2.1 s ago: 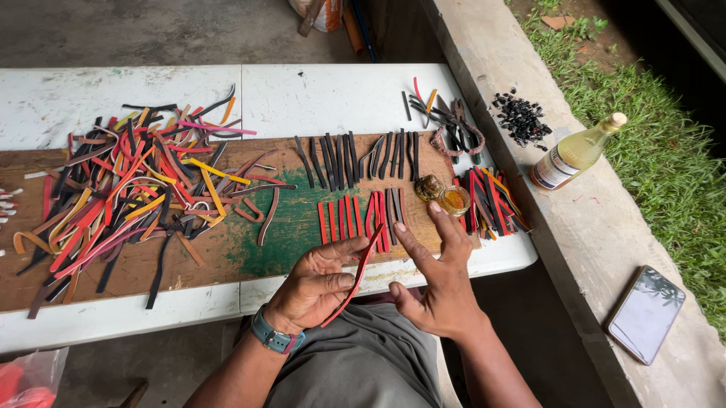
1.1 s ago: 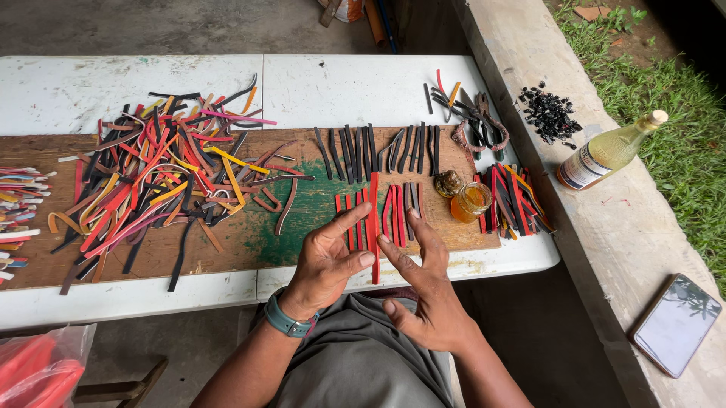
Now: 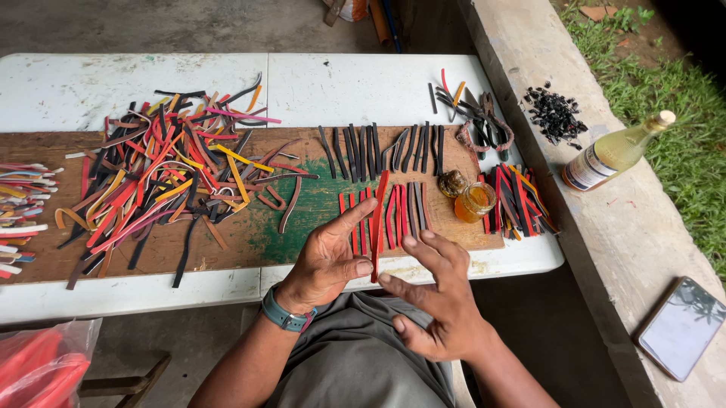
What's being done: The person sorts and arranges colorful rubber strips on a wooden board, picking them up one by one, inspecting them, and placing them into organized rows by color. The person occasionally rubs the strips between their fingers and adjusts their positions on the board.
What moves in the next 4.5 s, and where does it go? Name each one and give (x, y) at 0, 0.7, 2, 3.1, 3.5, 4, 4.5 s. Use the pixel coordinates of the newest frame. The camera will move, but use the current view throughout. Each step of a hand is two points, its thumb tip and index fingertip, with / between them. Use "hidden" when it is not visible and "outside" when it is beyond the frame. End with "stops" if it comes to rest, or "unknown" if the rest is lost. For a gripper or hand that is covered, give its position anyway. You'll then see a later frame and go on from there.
red rubber strip: (378, 227) (373, 228) (330, 218) stops
red rubber strip: hidden hidden hidden hidden (162, 153) (317, 236) (375, 274)
left hand: (369, 266)/(372, 201) (361, 268)/(370, 203) (307, 248)/(292, 212) (199, 173)/(177, 163) (161, 158)/(158, 148) (308, 231)/(315, 210) (366, 269)/(379, 231)
right hand: (392, 317)/(383, 274) (383, 324)/(381, 287) (454, 274)/(467, 239) (472, 225)/(483, 191) (462, 226)/(470, 198) (478, 236)/(487, 207) (405, 297)/(403, 235)

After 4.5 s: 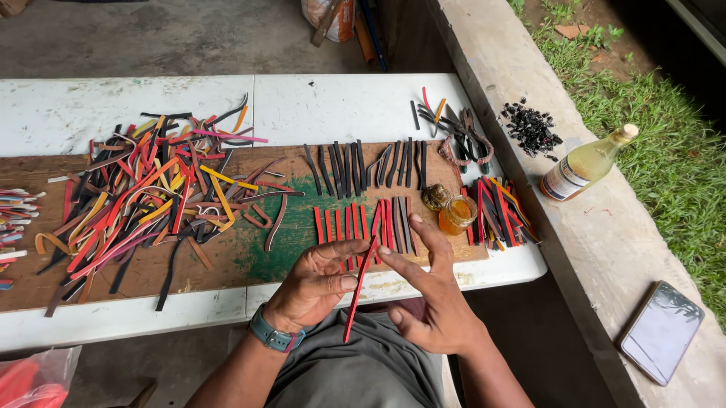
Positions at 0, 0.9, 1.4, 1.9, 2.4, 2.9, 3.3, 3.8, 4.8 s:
red rubber strip: (360, 288) (356, 289) (351, 265) (355, 263) (364, 266) (359, 261) (357, 259) (294, 248) (303, 239)
brown rubber strip with pale edge: (277, 222) (277, 222) (277, 222) (277, 222) (277, 222) (277, 222) (277, 222) (277, 222) (262, 228)
left hand: (351, 283)/(363, 245) (350, 282)/(362, 246) (344, 277)/(350, 244) (346, 281)/(359, 238) (353, 280)/(364, 236) (348, 285)/(363, 228) (347, 290)/(364, 228) (295, 265)/(297, 225) (275, 252)/(265, 222)
right hand: (388, 310)/(385, 249) (380, 306)/(375, 260) (463, 229)/(464, 213) (416, 304)/(411, 245) (383, 323)/(371, 269) (373, 340)/(362, 291) (369, 339)/(362, 297) (419, 321)/(426, 281) (409, 315)/(415, 277)

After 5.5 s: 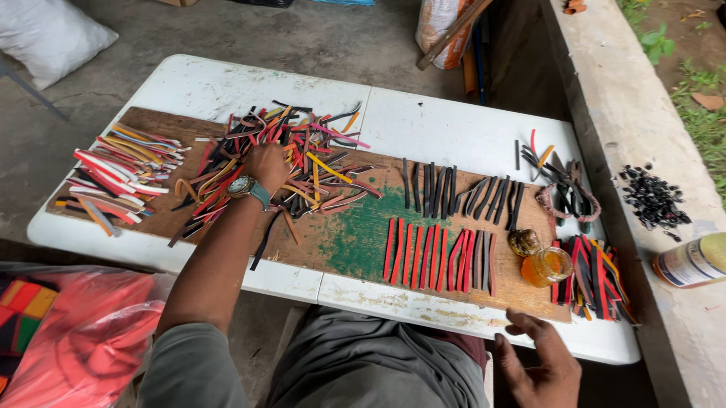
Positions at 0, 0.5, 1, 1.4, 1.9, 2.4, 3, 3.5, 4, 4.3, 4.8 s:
red rubber strip with white edge: hidden (282, 141) (303, 146) (404, 266) (428, 289) (447, 312) (445, 308) (444, 301) (441, 281) (447, 301) (446, 292)
left hand: (286, 160)/(281, 157) (281, 147)/(275, 144) (302, 143)/(295, 135) (401, 263)/(409, 237) (421, 289)/(437, 259) (442, 306)/(464, 273) (440, 304)/(461, 270) (431, 309)/(451, 278) (427, 300)/(446, 263) (434, 312)/(460, 273) (431, 304)/(453, 263)
right hand: (499, 339)/(512, 314) (553, 274)/(573, 247) (537, 275)/(554, 250) (557, 291)/(572, 266) (553, 346)/(557, 293) (481, 335)/(485, 275) (473, 336)/(481, 285) (560, 277)/(567, 258) (530, 313)/(540, 266) (457, 346)/(467, 282) (457, 353)/(453, 295)

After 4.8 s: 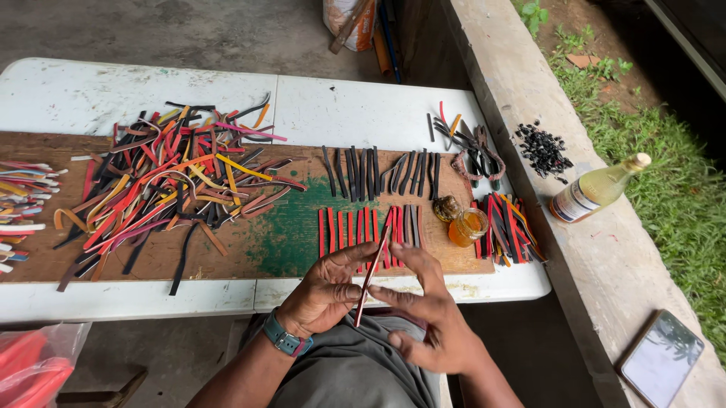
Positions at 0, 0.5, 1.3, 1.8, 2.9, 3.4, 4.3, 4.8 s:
red rubber strip with white edge: (371, 275) (375, 266) (369, 258) (372, 264) (313, 240) stops
small glass jar of amber glue: (467, 227) (467, 227) (467, 227) (467, 227) (467, 227) (467, 227) (489, 204) (488, 212)
glue-crusted jar lid: (447, 207) (447, 207) (447, 207) (447, 207) (447, 207) (447, 207) (503, 191) (511, 206)
left hand: (359, 291)/(374, 246) (362, 289)/(374, 243) (356, 287)/(372, 231) (360, 298)/(377, 238) (314, 259)/(313, 222) (294, 242)/(277, 212) (472, 231)/(472, 187) (488, 243)/(490, 235)
right hand: (390, 331)/(376, 277) (383, 325)/(379, 272) (379, 342)/(374, 307) (383, 304)/(380, 262) (468, 268)/(479, 239) (456, 192)/(470, 141) (499, 201)/(507, 164) (505, 232)/(511, 197)

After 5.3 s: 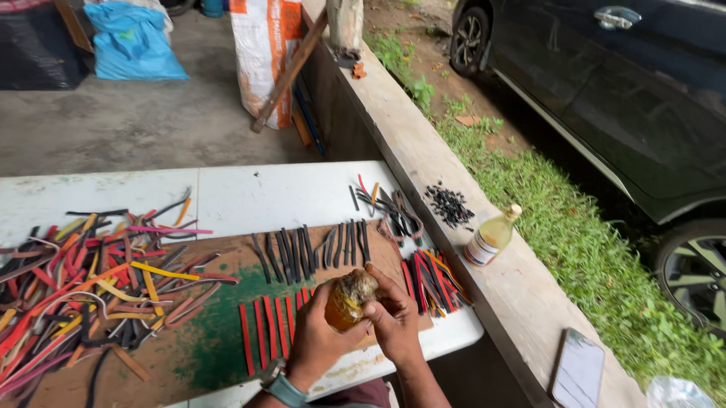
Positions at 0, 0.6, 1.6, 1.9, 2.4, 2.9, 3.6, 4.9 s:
small glass jar of amber glue: (346, 305) (288, 308) (214, 216) (193, 225) stops
glue-crusted jar lid: (357, 287) (292, 284) (210, 204) (188, 213) stops
left hand: (369, 319)/(348, 278) (310, 312)/(287, 276) (231, 220)/(190, 198) (233, 293)/(202, 253) outside/(168, 337) (150, 354)/(140, 282) (193, 336)/(185, 286) (170, 339)/(195, 301)
right hand: (361, 301)/(366, 268) (314, 304)/(308, 285) (344, 338)/(368, 300) (308, 335)/(309, 302) (240, 400)/(225, 377) outside/(248, 358) outside/(201, 387) outside

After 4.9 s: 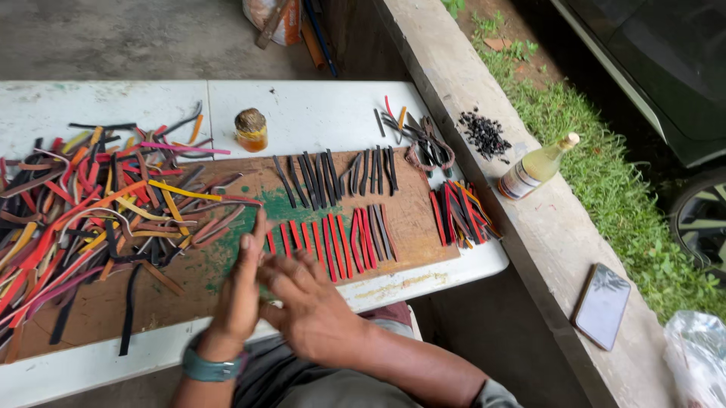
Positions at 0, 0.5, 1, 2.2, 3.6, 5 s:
left hand: (243, 239)/(258, 212) (196, 234)/(234, 174) (261, 228)/(234, 189) (250, 212)/(264, 183) (279, 243)/(279, 207) (288, 255)/(314, 225)
right hand: (274, 323)/(260, 304) (277, 332)/(263, 262) (274, 312)/(276, 242) (300, 279)/(297, 272) (302, 250)/(288, 216) (339, 263)/(344, 242)

